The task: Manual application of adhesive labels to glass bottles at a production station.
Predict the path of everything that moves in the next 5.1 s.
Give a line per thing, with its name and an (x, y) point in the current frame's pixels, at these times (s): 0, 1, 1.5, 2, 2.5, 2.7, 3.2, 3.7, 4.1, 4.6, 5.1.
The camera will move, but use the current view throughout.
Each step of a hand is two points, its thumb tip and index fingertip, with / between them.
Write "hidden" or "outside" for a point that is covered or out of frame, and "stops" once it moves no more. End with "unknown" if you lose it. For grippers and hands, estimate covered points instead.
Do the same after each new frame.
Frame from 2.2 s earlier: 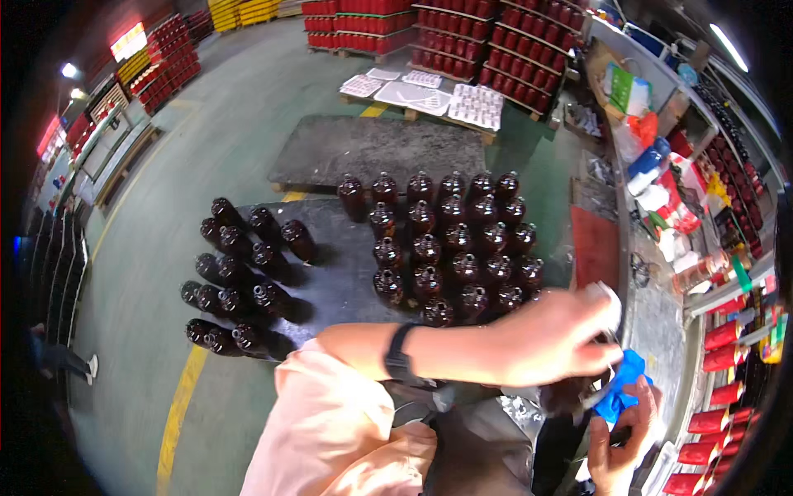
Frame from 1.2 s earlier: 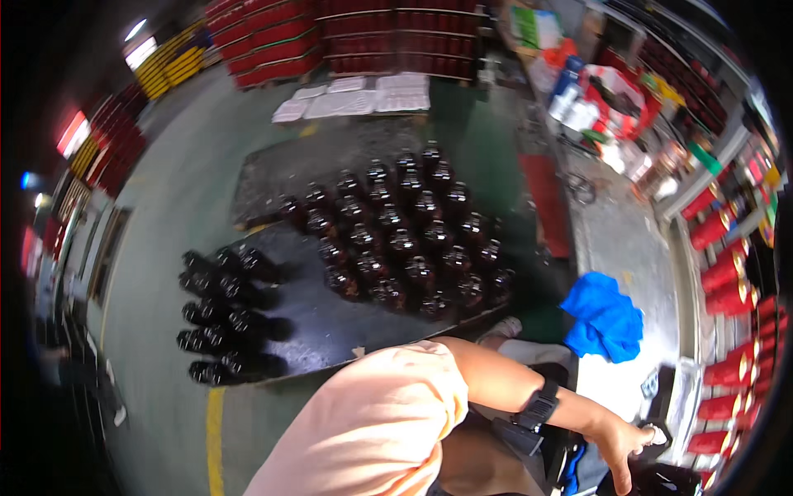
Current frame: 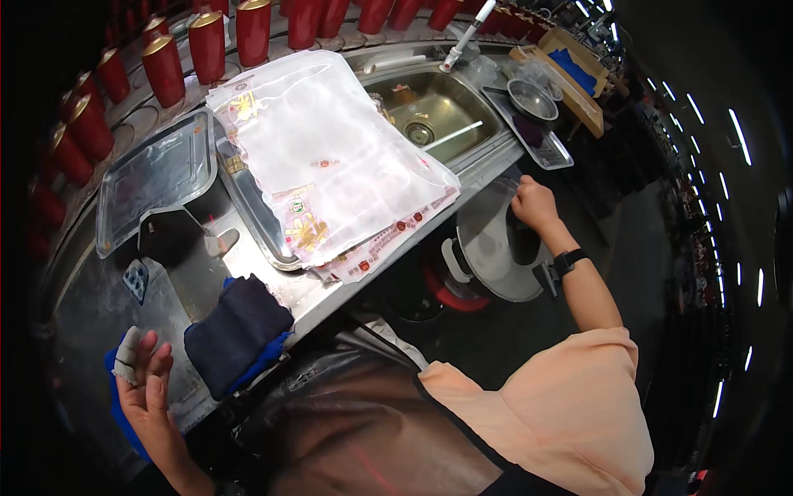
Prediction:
dark brown glass bottle: (524, 236) (484, 244) (505, 247) (494, 181) (198, 292) (195, 317) (199, 309) (191, 302) stops
green plastic scraper: hidden hidden hidden hidden hidden (324, 173) (354, 210) (349, 235) (344, 235) (336, 234) (336, 237)
left hand: (151, 375)/(133, 335) (166, 366)/(154, 339) (171, 343)/(164, 315) (249, 317)/(241, 275) (224, 317)/(180, 244) (194, 317)/(177, 281) (189, 299)/(180, 292) (181, 289)/(175, 292) (187, 296)/(175, 292) (185, 294)/(176, 288) (183, 290)/(175, 284)
right hand: (515, 196)/(521, 198) (473, 230)/(475, 228) (504, 215)/(510, 217) (539, 133)/(560, 151) (182, 184)/(185, 183) (282, 151)/(278, 147) (318, 190)/(310, 185) (309, 234)/(286, 237) (308, 246)/(296, 249) (310, 247)/(302, 242) (321, 234)/(312, 233)

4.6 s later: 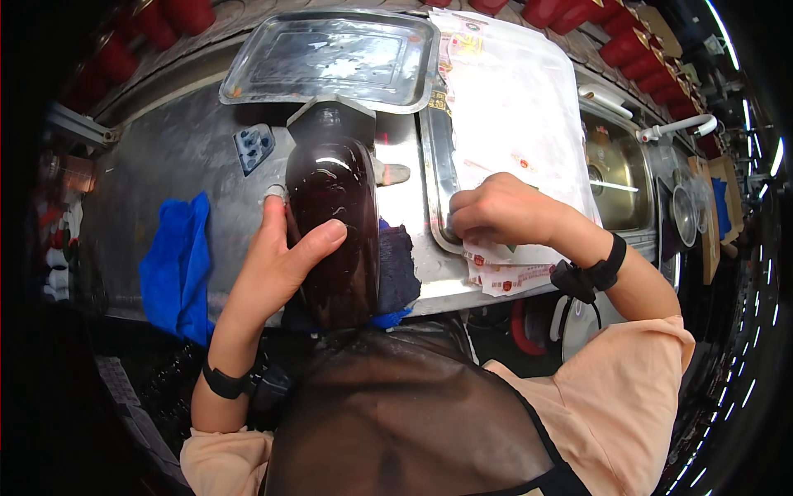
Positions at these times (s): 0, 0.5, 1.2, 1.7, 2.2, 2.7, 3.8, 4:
clear label with gold character: (481, 223) (485, 219) (476, 272) (307, 254) (319, 220) stops
green plastic scraper: (511, 247) (526, 263) (560, 302) (425, 282) hidden hidden hidden hidden
left hand: (340, 221)/(315, 193) (343, 218)/(317, 188) (327, 255)/(300, 182) (327, 301)/(289, 200) (325, 290)/(291, 200) (335, 304)/(290, 206) (317, 233)/(302, 175) (312, 213)/(305, 165)
right hand: (478, 238)/(475, 230) (497, 237)/(492, 231) (513, 234)/(498, 230) (368, 206)/(343, 189) (368, 169)/(350, 144) (354, 299)/(346, 208) (371, 190)/(372, 144) (353, 224)/(358, 153)

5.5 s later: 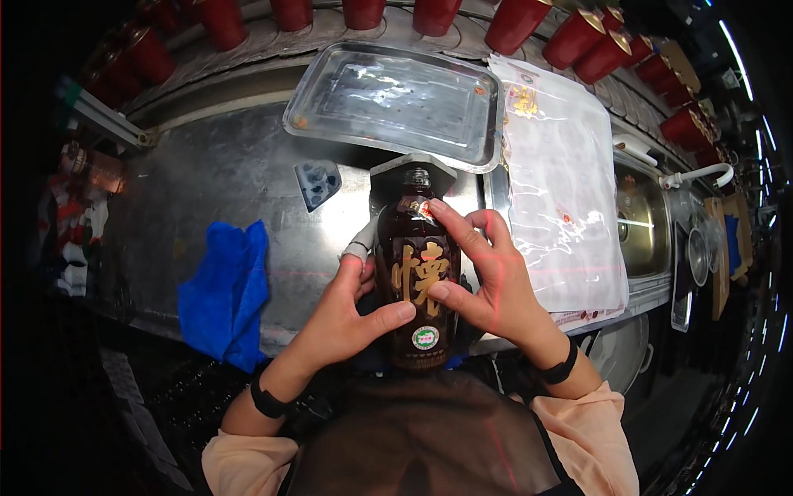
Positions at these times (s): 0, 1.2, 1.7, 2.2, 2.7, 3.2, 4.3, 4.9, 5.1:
left hand: (413, 311)/(381, 230) (410, 287)/(387, 220) (411, 286)/(390, 221) (406, 265)/(395, 224) (426, 239)/(394, 200) (417, 260)/(383, 202) (414, 302)/(382, 244) (413, 296)/(380, 229) (412, 293)/(382, 232)
right hand: (433, 292)/(441, 206) (449, 240)/(448, 209) (447, 240)/(448, 209) (433, 238)/(444, 210) (445, 249)/(446, 211) (449, 266)/(454, 219) (449, 266)/(448, 234) (448, 252)/(444, 241) (446, 259)/(447, 241)

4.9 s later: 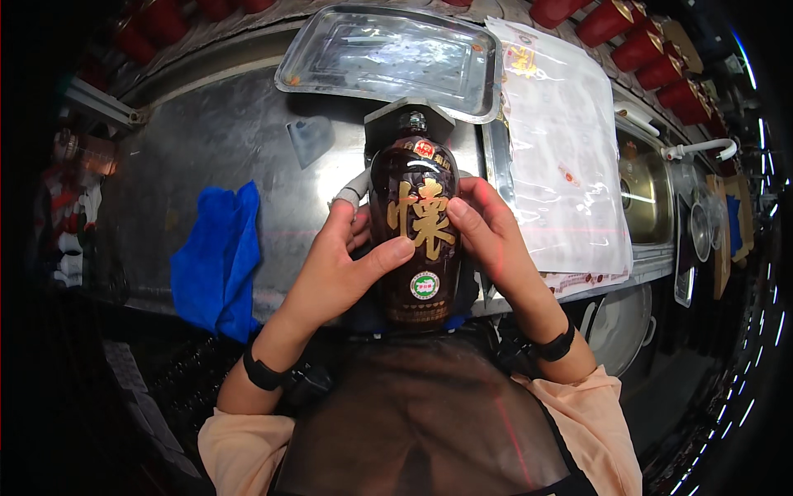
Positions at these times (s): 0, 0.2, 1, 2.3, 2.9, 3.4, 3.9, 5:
green plastic scraper: hidden hidden hidden (525, 267) (482, 260) (481, 258) (483, 257) hidden
left hand: (411, 244)/(376, 180) (410, 242)/(378, 184) (398, 308)/(357, 202) (401, 259)/(362, 181) (407, 217)/(379, 163) (407, 218)/(383, 166) (402, 224)/(376, 169) (407, 250)/(376, 186)
right hand: (448, 201)/(444, 192) (446, 208)/(446, 193) (447, 291)/(461, 227) (522, 204)/(503, 214) (433, 189)/(463, 168) (439, 184)/(463, 167) (453, 189)/(458, 173) (454, 222)/(453, 205)

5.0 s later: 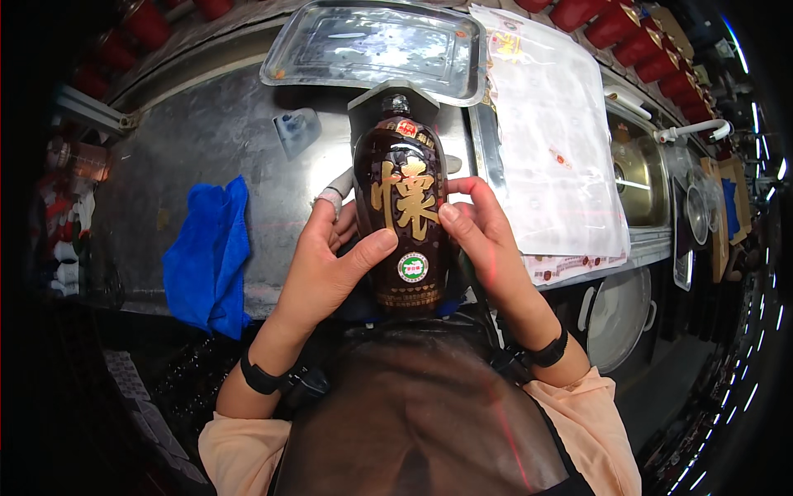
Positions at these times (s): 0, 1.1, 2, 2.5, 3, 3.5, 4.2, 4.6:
green plastic scraper: hidden hidden (500, 265) (428, 330) (398, 286) (417, 309) (488, 225) (467, 222)
left hand: (394, 233)/(362, 173) (378, 267)/(347, 190) (393, 300)/(352, 198) (393, 295)/(361, 200) (359, 274)/(359, 200) (366, 274)/(362, 201) (373, 180)/(357, 141) (390, 159)/(371, 136)
right hand: (441, 204)/(441, 188) (448, 265)/(453, 223) (498, 226)/(486, 211) (451, 339)/(439, 329) (409, 338)/(398, 324) (426, 335)/(423, 329) (483, 191)/(485, 186) (421, 160)/(454, 165)

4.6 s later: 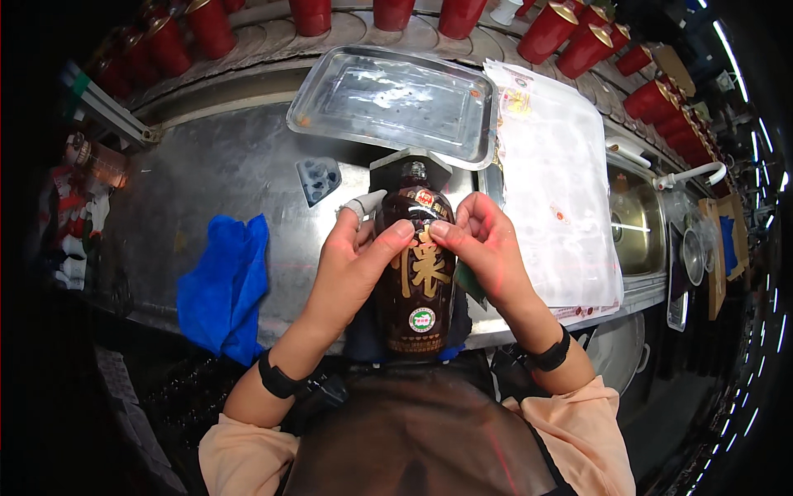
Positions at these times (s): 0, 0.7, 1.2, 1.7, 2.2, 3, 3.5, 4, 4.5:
green plastic scraper: (470, 280) (443, 217) (403, 241) (422, 301) (461, 276) (467, 255) (467, 259) (470, 259) (463, 267)
left hand: (406, 224)/(388, 196) (416, 302)/(376, 226) (419, 300)/(381, 229) (395, 290)/(368, 216) (405, 279)/(372, 213) (408, 185)/(403, 187) (404, 193)/(401, 182) (406, 198)/(399, 178) (398, 211)/(391, 183)
right hand: (433, 224)/(461, 228) (446, 228)/(449, 198) (408, 224)/(390, 197) (441, 323)/(432, 310) (461, 262)/(477, 253) (439, 198)/(454, 212) (434, 209)/(453, 206) (435, 212)/(453, 205) (433, 225)/(450, 207)

